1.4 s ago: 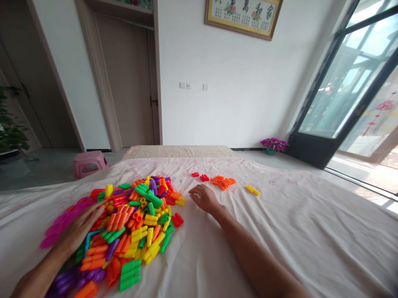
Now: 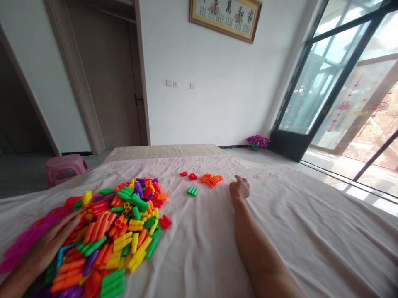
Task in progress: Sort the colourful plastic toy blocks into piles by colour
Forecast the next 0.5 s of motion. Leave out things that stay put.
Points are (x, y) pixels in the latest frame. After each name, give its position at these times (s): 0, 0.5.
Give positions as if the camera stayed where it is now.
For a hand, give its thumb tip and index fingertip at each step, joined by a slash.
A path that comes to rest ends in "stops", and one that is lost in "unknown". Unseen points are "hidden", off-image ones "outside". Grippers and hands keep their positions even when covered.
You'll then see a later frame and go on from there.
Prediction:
right hand: (236, 183)/(235, 176) (173, 197)/(169, 189)

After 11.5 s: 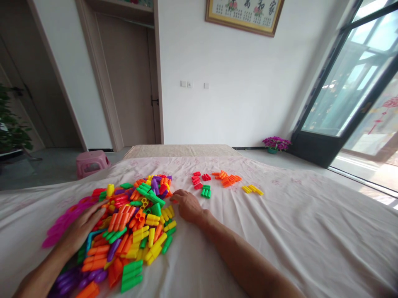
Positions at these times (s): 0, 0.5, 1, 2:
small orange tube block: hidden (186, 190) (221, 175) (219, 179)
yellow tube block: (168, 213) (168, 213) (168, 213) (182, 190)
right hand: (180, 206)/(170, 202) (189, 191)/(186, 185) (221, 178)/(220, 171) (186, 194)/(184, 188)

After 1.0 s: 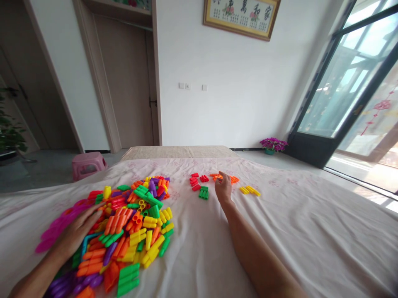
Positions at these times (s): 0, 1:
yellow tube block: (166, 214) (180, 191)
right hand: (219, 180)/(218, 172) (184, 195)/(182, 190)

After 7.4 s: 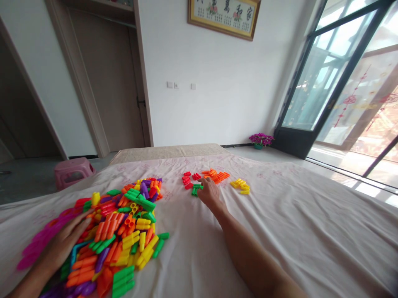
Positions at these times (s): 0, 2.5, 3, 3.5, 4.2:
long green tube block: (147, 204) (168, 197) (156, 205) (176, 189) (176, 195)
green tube block: (132, 195) (150, 194) (134, 207) (137, 214) (137, 214)
right hand: (202, 189)/(199, 182) (169, 200)/(167, 194) (159, 208)/(157, 205) (177, 191)/(175, 186) (178, 196)/(175, 192)

